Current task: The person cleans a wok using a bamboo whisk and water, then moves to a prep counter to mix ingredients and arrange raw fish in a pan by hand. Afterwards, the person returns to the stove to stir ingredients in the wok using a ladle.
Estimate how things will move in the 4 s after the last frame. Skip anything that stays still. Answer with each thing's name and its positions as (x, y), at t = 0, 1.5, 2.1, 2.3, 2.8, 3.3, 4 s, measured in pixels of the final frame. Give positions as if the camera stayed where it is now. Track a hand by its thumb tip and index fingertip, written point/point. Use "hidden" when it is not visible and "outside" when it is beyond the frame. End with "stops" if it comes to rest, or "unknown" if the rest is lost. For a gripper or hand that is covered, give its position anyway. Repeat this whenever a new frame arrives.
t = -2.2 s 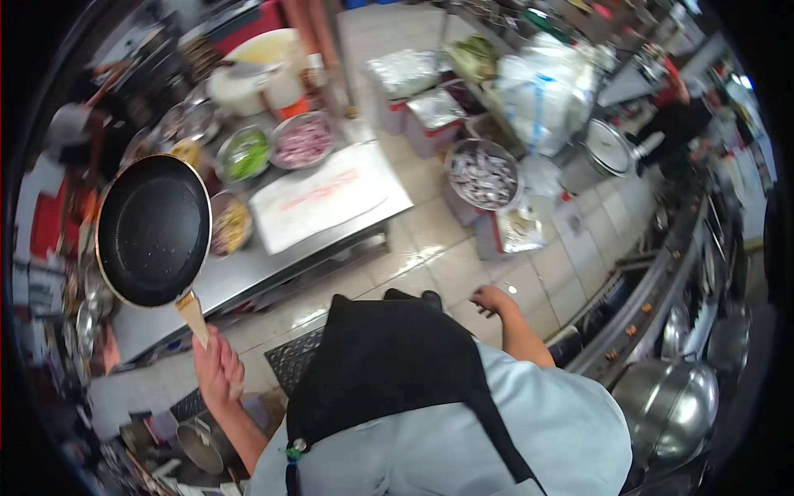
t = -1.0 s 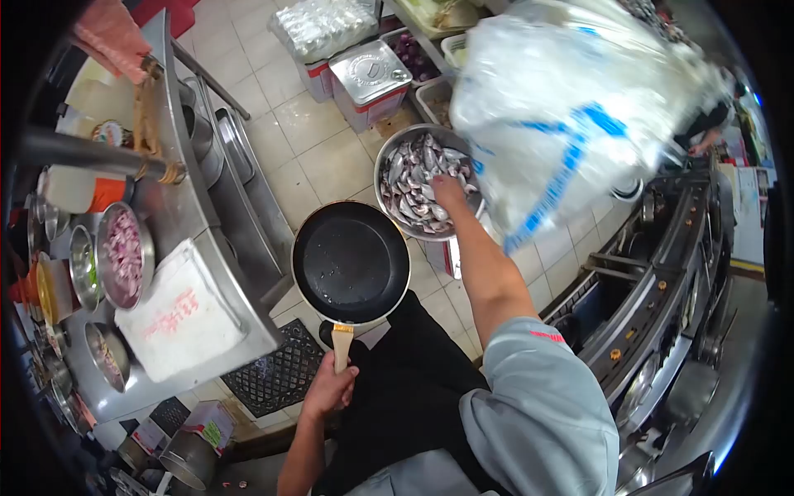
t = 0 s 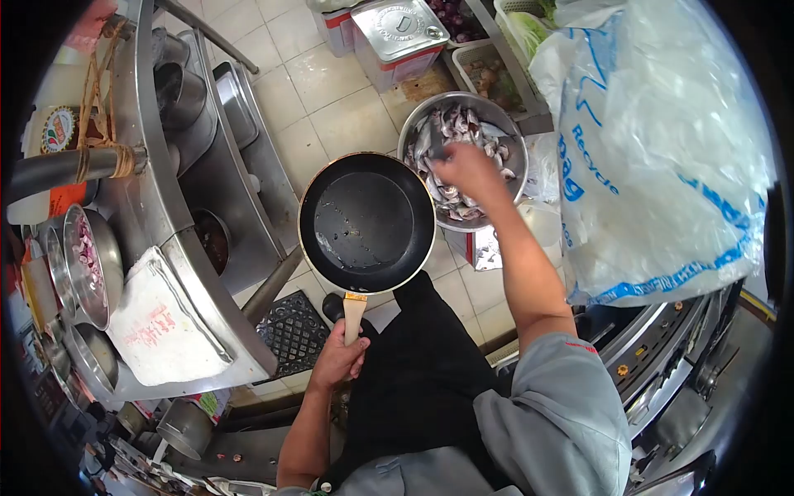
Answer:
black frying pan with wooden handle: (367, 223) (362, 221) (359, 219) (357, 221) (343, 228) (350, 231) (356, 232)
small silver fish: (431, 151) (383, 247) stops
small silver fish: hidden (467, 170) (432, 193) (386, 231) (375, 249) stops
slender silver fish: hidden hidden hidden hidden hidden (434, 168) (380, 221)
left hand: (368, 341)/(361, 332) (358, 334)/(352, 325) (347, 323)/(342, 318) (343, 323)/(339, 320) (342, 330)/(337, 327) stops
right hand: (436, 167)/(446, 159) (466, 177)/(469, 163) (435, 216)/(441, 200) (416, 221)/(421, 208) (440, 164)/(445, 150) (436, 182)/(443, 161) (387, 206)/(401, 190)

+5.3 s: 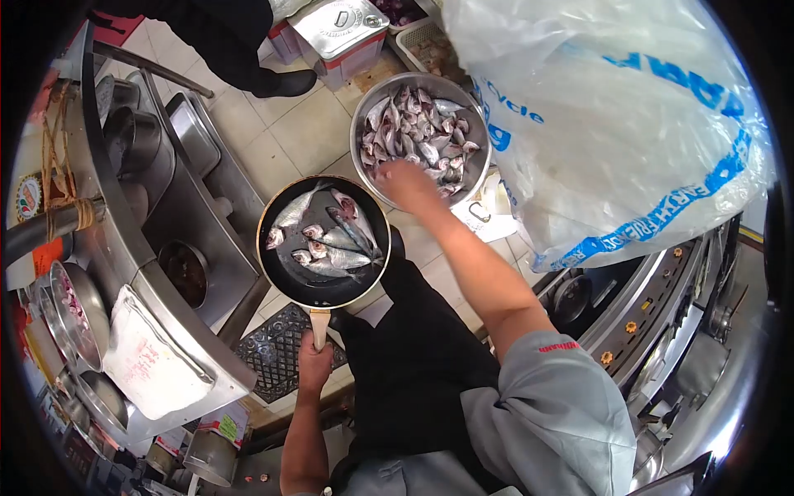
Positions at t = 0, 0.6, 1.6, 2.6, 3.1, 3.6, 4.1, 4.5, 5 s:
black frying pan with wooden handle: (324, 242) (319, 237) (320, 239) (316, 231) (320, 233) (319, 229) (309, 229) stops
small silver fish: hidden (375, 148) (288, 208) stops
small silver fish: hidden hidden (376, 148) (320, 241) (331, 240) stops
plump silver fish: hidden hidden hidden hidden (372, 130) (325, 174) (296, 211) stops
right hand: (376, 186)/(379, 179) (369, 140)/(390, 142) (372, 131)/(381, 140) (339, 245)/(319, 233) (369, 111)/(371, 121) (319, 178)/(321, 177) (420, 186)/(422, 181) (399, 130)/(404, 120) (388, 126)/(397, 120)

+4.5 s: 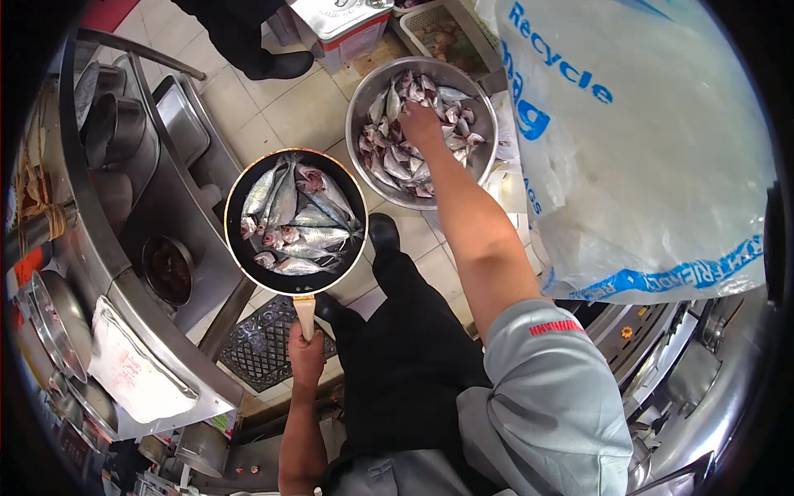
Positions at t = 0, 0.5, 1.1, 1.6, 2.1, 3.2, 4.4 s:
yellowish silver fish: hidden (390, 104) (325, 228) stops
dark-backed silver fish: hidden hidden hidden (437, 122) (337, 175) (257, 230) (257, 230)
right hand: (399, 117)/(405, 107) (388, 113)/(397, 106) (436, 148)/(445, 142) (435, 125)/(450, 123) (328, 188)/(339, 180) (418, 126)/(421, 123) (330, 165)/(348, 157)

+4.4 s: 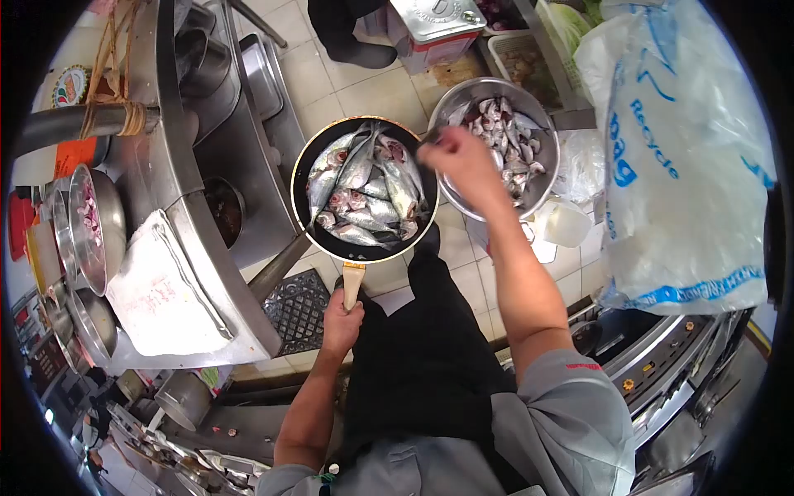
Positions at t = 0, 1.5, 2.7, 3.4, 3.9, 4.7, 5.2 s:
black frying pan with wooden handle: (365, 190) (365, 194) (374, 196) (373, 190) (379, 208) (391, 306) (283, 371)
small silver fish: hidden hidden hidden (485, 117) (381, 168) (70, 351) (70, 351)
left hand: (359, 304)/(356, 299) (366, 309)/(361, 307) (366, 314)/(361, 312) (365, 310)/(361, 305) (346, 332)/(342, 325) (324, 436)/(317, 424) (313, 495)/(308, 485)
right hand: (424, 147)/(438, 147) (527, 170)/(527, 169) (509, 118)/(510, 116) (480, 128)/(490, 117) (401, 182)/(406, 151) (468, 415)/(496, 386) outside/(564, 469)

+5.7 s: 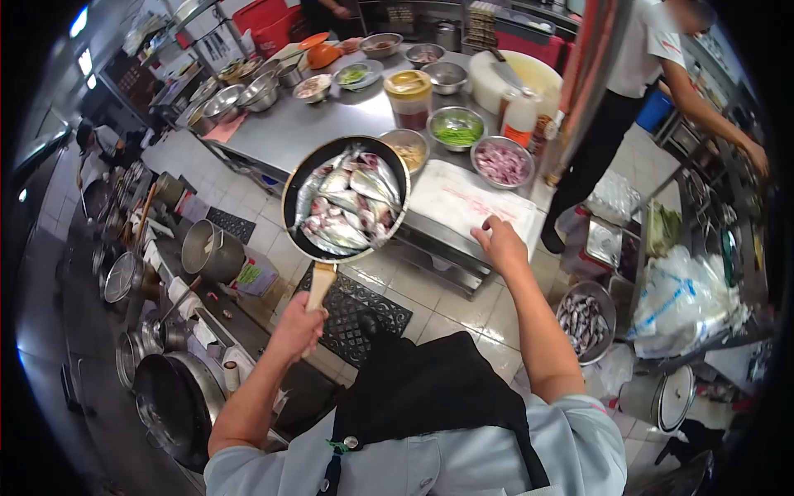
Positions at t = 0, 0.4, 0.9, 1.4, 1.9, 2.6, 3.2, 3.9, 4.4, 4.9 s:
black frying pan with wooden handle: (346, 200) (313, 141) (333, 130) stops
long steel ladle: hidden hidden (174, 309) (174, 309) (174, 309) (160, 309) (200, 484) outside (139, 410) (138, 361)
left hand: (326, 312)/(322, 309) (292, 206)/(290, 207) (289, 179)/(293, 188) (252, 309)/(256, 319) (220, 398)/(225, 400) (310, 363)/(325, 365) (349, 360)/(363, 358) (367, 342)/(377, 342) (323, 343)/(335, 344) (301, 348)/(313, 352)
right hand: (478, 235)/(491, 231) (469, 221)/(480, 223) (313, 199)/(316, 193) (201, 222)/(200, 233) (224, 301)/(231, 307) (170, 288)/(177, 290) (189, 415)/(193, 423) outside (124, 378)/(128, 386) (140, 330)/(141, 339)

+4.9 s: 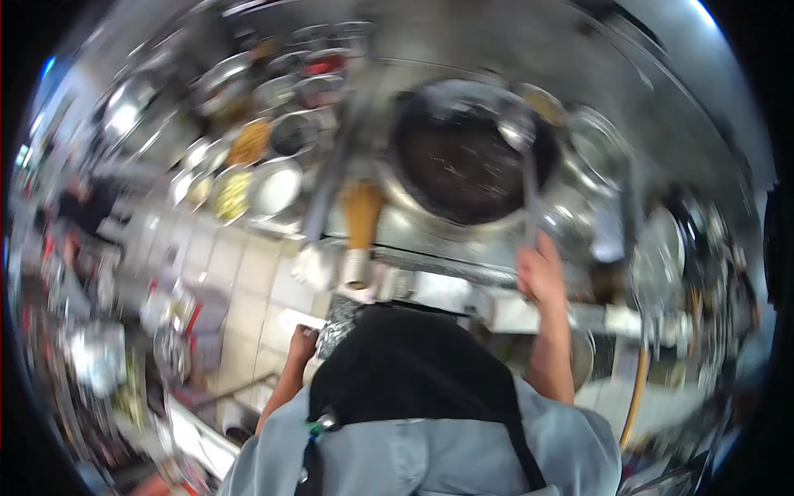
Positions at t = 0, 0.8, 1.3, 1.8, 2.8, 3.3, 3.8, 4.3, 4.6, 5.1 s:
long steel ladle: (528, 184) (453, 133) (526, 177) (537, 208) hidden hidden (502, 164) (498, 164) (479, 202) (493, 199)
steel bowl for chopped aromatics: hidden outside (223, 336) (466, 128) outside outside hidden hidden hidden hidden
crumpled white cloth: (316, 265) (316, 265) (316, 265) (316, 265) (316, 265) (316, 265) (316, 265) (316, 265) (317, 253) (433, 235)
left hand: (316, 331)/(308, 329) outside/(270, 490) (241, 366)/(242, 356) (439, 136)/(442, 108) outside outside (158, 482)/(157, 476) (307, 281)/(292, 270) (324, 252)/(312, 243) (427, 212)/(439, 216)
right hand: (524, 251)/(525, 233) (430, 171)/(440, 192) (504, 267)/(510, 246) (563, 309)/(575, 282) (432, 226)/(438, 241) (433, 208)/(432, 212) (499, 225)/(505, 199) (516, 227)/(518, 198) (513, 269)/(514, 235) (507, 261)/(510, 253)

